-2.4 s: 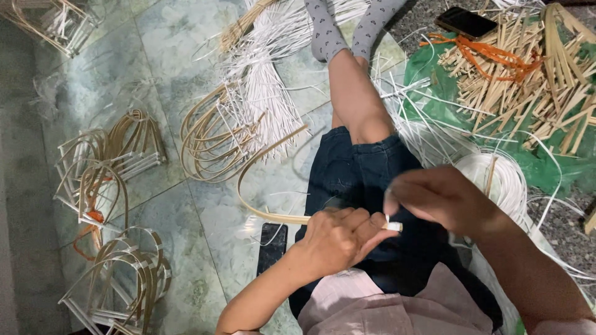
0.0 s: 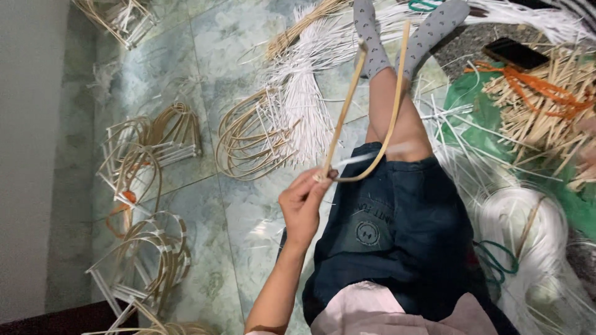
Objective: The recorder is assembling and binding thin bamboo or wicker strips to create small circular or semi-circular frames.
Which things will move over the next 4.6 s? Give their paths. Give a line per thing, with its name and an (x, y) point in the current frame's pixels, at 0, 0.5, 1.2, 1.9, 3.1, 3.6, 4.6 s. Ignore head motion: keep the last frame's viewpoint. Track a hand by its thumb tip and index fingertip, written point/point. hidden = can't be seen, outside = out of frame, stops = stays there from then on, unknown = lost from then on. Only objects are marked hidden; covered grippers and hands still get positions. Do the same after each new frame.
long curved bamboo strip: (389, 135) (386, 137) (398, 123) (393, 123) (393, 118) (387, 123) (384, 131)
short straight bamboo stick: (345, 110) (364, 136) (466, 170) (429, 190) (472, 182) (429, 186) (474, 183)
white binding strip: (363, 157) (345, 194) (366, 206) (403, 167) (378, 198) (417, 162) (378, 199)
left hand: (326, 180)/(330, 173) (335, 203)/(336, 188) (370, 225)/(373, 211) (354, 210)/(358, 203) (382, 221)/(380, 204) (355, 207)/(360, 200) (379, 220)/(379, 205)
right hand: (538, 174)/(535, 151) (360, 195)/(357, 188) (369, 199)/(368, 188) (450, 133)/(449, 135) (379, 190)/(388, 187) (488, 123)/(490, 122) (381, 191)/(388, 186)

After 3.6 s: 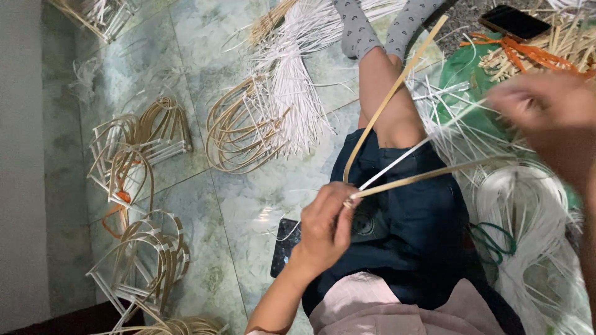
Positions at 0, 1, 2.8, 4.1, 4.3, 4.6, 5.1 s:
long curved bamboo strip: (380, 109) (378, 117) (366, 111) (208, 152) (271, 184) (276, 242) (295, 219)
short straight bamboo stick: (428, 175) (477, 169) (389, 121) (450, 127) (475, 113) (469, 119) hidden
white binding strip: (414, 149) (375, 190) (389, 174) (395, 183) (422, 167) (400, 175) (511, 175)
left hand: (351, 201)/(356, 193) (376, 212)/(376, 197) (318, 173)/(321, 165) (376, 217)/(385, 205) (371, 213)/(375, 206) (329, 211)/(333, 199) (381, 231)/(376, 214)
right hand: (490, 101)/(493, 99) (377, 182)/(384, 176) unknown

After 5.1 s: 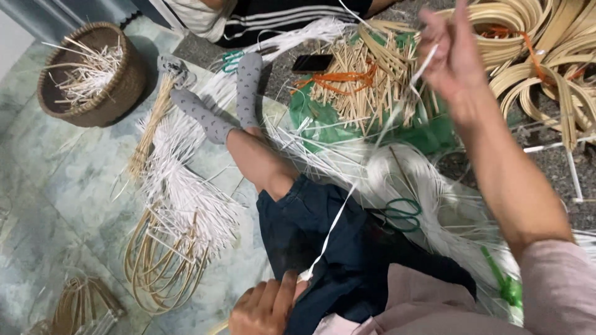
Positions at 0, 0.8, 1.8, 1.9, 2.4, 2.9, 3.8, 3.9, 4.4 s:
long curved bamboo strip: (218, 328) (111, 261) (217, 228) (221, 225) (238, 216) (240, 211) (198, 232) (202, 228) (211, 221)
left hand: (301, 282)/(287, 272) (125, 323)/(126, 313) (277, 249)/(276, 239) (281, 247)/(279, 236) (284, 244)/(282, 234) (282, 241)/(280, 231) (265, 220)/(259, 210) (265, 220)/(259, 209) (270, 225)/(262, 215)
right hand: (382, 95)/(377, 93) (437, 213)/(446, 218) (327, 184)/(338, 167) (327, 198)/(331, 190) (358, 144)/(357, 142) (367, 132)/(366, 129) (280, 204)/(274, 206) (278, 207)/(271, 208) (276, 216)/(271, 209)

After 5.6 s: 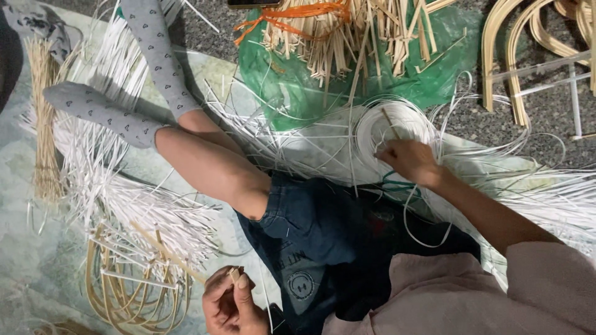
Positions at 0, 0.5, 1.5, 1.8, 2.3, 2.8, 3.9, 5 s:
long curved bamboo strip: (172, 256) (170, 256) (167, 293) (181, 298) (183, 298) (192, 268) (197, 255) (185, 316)
white binding strip: (410, 219) (439, 237) (269, 237) (252, 241) (240, 251) (254, 235) (271, 241) (253, 256)
left hand: (241, 279)/(232, 277) (241, 278)/(232, 278) (263, 264)/(257, 257) (248, 267)/(242, 259) (240, 270)/(233, 265) (248, 260)/(238, 252) (252, 260)/(240, 249) (262, 272)/(256, 262)
right hand: (379, 157)/(387, 159) (406, 218)/(404, 216) (279, 225)/(291, 230) (265, 246)/(259, 247) (256, 241)/(249, 239) (246, 249)/(241, 242) (256, 252)/(254, 242) (249, 251)/(247, 246)

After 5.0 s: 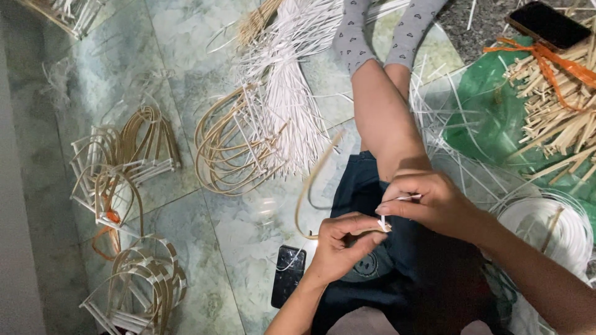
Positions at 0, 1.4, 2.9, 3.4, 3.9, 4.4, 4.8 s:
long curved bamboo strip: (300, 205) (260, 192) (235, 196) (234, 192) (283, 148) (305, 128) (321, 92)
short straight bamboo stick: hidden hidden hidden hidden hidden (364, 216) (339, 147)
white binding strip: (385, 218) (381, 227) (396, 213) (421, 278) (472, 217) (358, 211) (441, 145)
left hand: (379, 235)/(384, 224) (368, 247)/(382, 235) (379, 247)/(375, 232) (358, 244)/(353, 224) unknown
right hand: (385, 212)/(386, 207) (381, 211)/(374, 218) (413, 204)/(408, 221) (388, 236)/(388, 243) (338, 232)/(328, 216) (421, 250)/(425, 228) (389, 137)/(384, 140)

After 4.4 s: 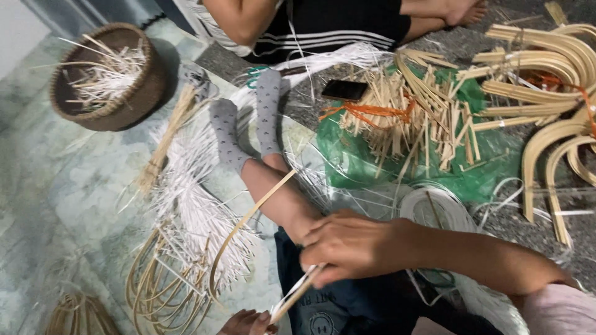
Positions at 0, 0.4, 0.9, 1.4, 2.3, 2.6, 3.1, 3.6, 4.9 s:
long curved bamboo strip: (228, 240) (216, 208) (254, 154) (257, 158) (262, 168) (259, 165) (260, 159) (260, 160) (250, 164)
short straight bamboo stick: (300, 291) (249, 243) (242, 178) (274, 186) (303, 212) (298, 196) (287, 188) (312, 178) (278, 182)
white binding strip: (293, 289) (308, 208) (296, 211) (263, 238) (276, 209) (286, 247) (269, 252) (267, 240) (269, 248)
left hand: (267, 329)/(263, 313) (205, 304)/(202, 289) (214, 237)/(211, 227) (259, 250)/(253, 239) (277, 256)/(272, 247) (270, 259)/(267, 249) (264, 255)/(262, 242) (280, 254)/(276, 241) (262, 251)/(258, 240)
right hand: (318, 292)/(316, 274) (259, 222)/(262, 224) (295, 263)/(278, 242) (281, 239)/(268, 228) (293, 176)/(296, 176) (319, 194)/(310, 189) (286, 262)/(279, 247) (265, 235)/(261, 223) (284, 257)/(281, 258)

